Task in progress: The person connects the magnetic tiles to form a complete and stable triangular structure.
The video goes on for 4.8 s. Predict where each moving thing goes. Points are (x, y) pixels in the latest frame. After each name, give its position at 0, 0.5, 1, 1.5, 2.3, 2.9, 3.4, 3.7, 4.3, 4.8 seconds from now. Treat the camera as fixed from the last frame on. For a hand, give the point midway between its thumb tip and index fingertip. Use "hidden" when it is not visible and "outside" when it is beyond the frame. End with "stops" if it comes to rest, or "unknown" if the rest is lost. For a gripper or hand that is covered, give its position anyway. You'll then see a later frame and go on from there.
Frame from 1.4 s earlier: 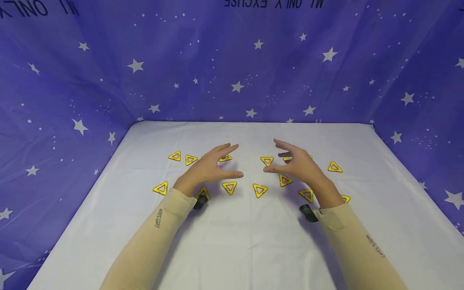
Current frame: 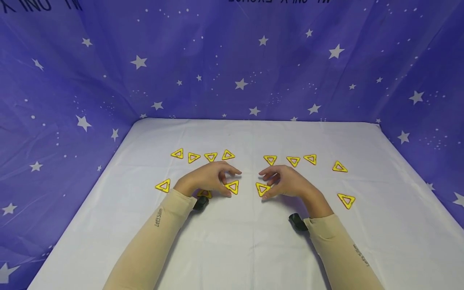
yellow and red triangular magnetic tile: (233, 187) (234, 188) (235, 188) (243, 189) (246, 190) stops
left hand: (235, 186) (233, 189) (235, 189) (242, 190) (243, 193) (244, 191) (246, 192) (246, 192) (246, 192) (225, 178)

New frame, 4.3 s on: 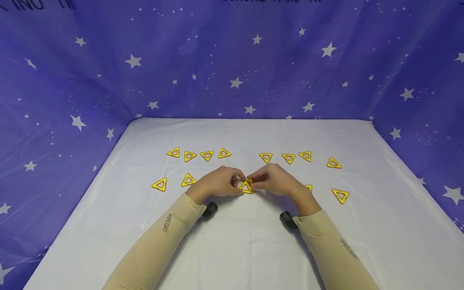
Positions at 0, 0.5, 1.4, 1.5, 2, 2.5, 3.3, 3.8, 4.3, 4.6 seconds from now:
yellow and red triangular magnetic tile: (188, 180) (189, 180) (189, 180) (189, 179) (191, 174) (213, 171) (240, 183) stops
left hand: (242, 190) (221, 176) (184, 183) (184, 182) (186, 177) (209, 170) (239, 180) (244, 183) (241, 178) (243, 181)
right hand: (247, 186) (248, 186) (248, 185) (248, 185) (248, 186) (248, 186) (248, 186) (246, 187) (249, 189) (266, 178)

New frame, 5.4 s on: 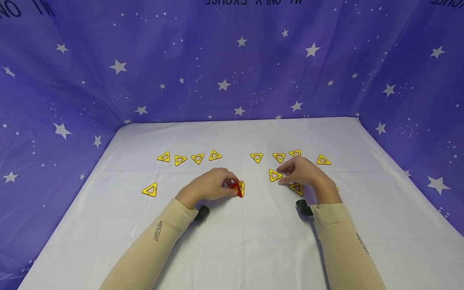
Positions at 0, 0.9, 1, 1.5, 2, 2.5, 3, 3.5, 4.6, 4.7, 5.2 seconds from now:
yellow and red triangular magnetic tile: (240, 191) (241, 191) (241, 192) (242, 192) (242, 191) (240, 190) (245, 188) (252, 184) (264, 177) stops
yellow and red triangular magnetic tile: (240, 186) (241, 186) (241, 187) (242, 186) (242, 185) (241, 186) (246, 183) (253, 180) (264, 173) stops
yellow and red triangular magnetic tile: (236, 188) (238, 188) (238, 188) (239, 188) (240, 188) (238, 188) (244, 186) (251, 182) (263, 176) stops
yellow and red triangular magnetic tile: (275, 176) (258, 181) (254, 184) (246, 188) (246, 187) (245, 187) (250, 184) (257, 180) (270, 174) stops
yellow and red triangular magnetic tile: (192, 194) (192, 194) (192, 194) (192, 194) (192, 194) (192, 194) (192, 194) (192, 193) (227, 186) (233, 187) (242, 195)
left hand: (237, 190) (238, 190) (238, 190) (239, 191) (239, 191) (229, 179) (204, 183) (192, 194) (226, 189) (231, 191) (241, 196)
right hand: (278, 178) (260, 181) (256, 184) (247, 187) (243, 189) (238, 191) (244, 189) (251, 185) (264, 176) (265, 176) (286, 177)

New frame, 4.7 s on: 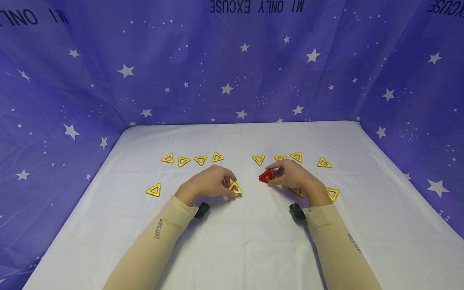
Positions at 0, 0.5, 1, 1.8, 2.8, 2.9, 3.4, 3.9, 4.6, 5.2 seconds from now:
yellow and red triangular magnetic tile: (235, 188) (244, 195) stops
yellow and red triangular magnetic tile: (298, 192) (298, 192) (298, 192) (292, 186) (255, 193) (253, 192) (249, 192) stops
left hand: (233, 191) (243, 197) (240, 197) (241, 198) (243, 198) (244, 198) (237, 197) (173, 182) (149, 191) (158, 186)
right hand: (266, 178) (288, 178) (300, 189) (294, 188) (255, 194) (254, 194) (248, 196) stops

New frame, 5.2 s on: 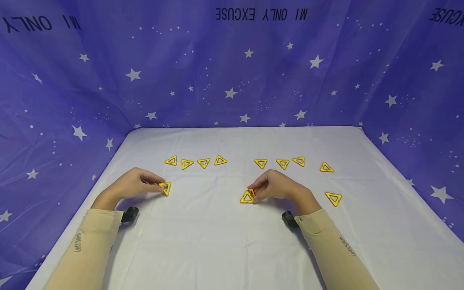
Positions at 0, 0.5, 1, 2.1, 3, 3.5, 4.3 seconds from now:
yellow and red triangular magnetic tile: (165, 188) (197, 184) (233, 191) (241, 193) stops
left hand: (161, 187) (195, 183) (232, 190) (243, 191) (243, 197) stops
right hand: (251, 198) (250, 198) (250, 198) (248, 199) (276, 171) (333, 164) (330, 174)

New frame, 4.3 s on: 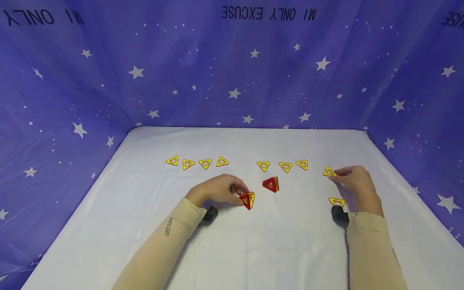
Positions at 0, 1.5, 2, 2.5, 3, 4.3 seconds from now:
yellow and red triangular magnetic tile: (249, 202) (250, 198) (250, 198) (249, 197) (248, 196) (260, 196)
yellow and red triangular magnetic tile: (250, 197) (250, 193) (251, 192) (250, 191) (249, 192) (261, 192)
yellow and red triangular magnetic tile: (246, 200) (247, 196) (247, 195) (248, 193) (247, 194) (259, 194)
yellow and red triangular magnetic tile: (329, 172) (270, 185) (257, 196) (253, 193) (253, 193) (266, 193)
left hand: (244, 201) (245, 197) (245, 197) (245, 196) (237, 190) (220, 161)
right hand: (334, 178) (270, 184) (257, 196) (250, 195) (248, 197) (261, 196)

